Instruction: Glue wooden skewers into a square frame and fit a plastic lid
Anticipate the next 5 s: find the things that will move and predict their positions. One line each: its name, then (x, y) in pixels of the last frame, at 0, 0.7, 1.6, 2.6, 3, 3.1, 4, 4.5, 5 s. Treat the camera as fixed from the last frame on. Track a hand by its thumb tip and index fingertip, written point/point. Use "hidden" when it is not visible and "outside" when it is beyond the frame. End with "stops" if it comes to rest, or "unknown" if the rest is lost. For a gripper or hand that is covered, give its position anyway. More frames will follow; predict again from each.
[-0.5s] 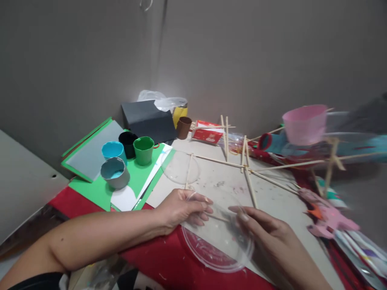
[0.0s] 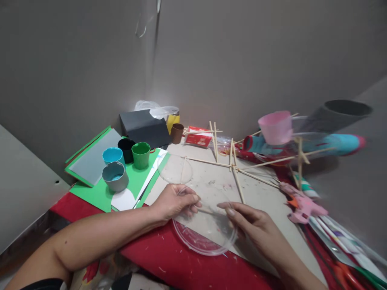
large clear round plastic lid: (205, 221) (208, 238) (200, 251) (201, 271) (203, 263) (204, 260) (208, 221) (264, 190) (349, 188)
left hand: (204, 197)/(197, 200) (206, 198)/(200, 207) (202, 229)/(202, 230) (204, 233)/(205, 234) (204, 230)/(204, 229) (205, 225)/(204, 227) (194, 186)/(195, 198) (196, 190)/(195, 192) (195, 203)/(197, 203)
right hand: (225, 209)/(217, 207) (232, 211)/(232, 199) (209, 227)/(204, 229) (207, 225)/(211, 238) (230, 220)/(231, 230) (234, 220)/(235, 235) (238, 199)/(230, 204) (298, 196)/(280, 205) outside/(372, 212)

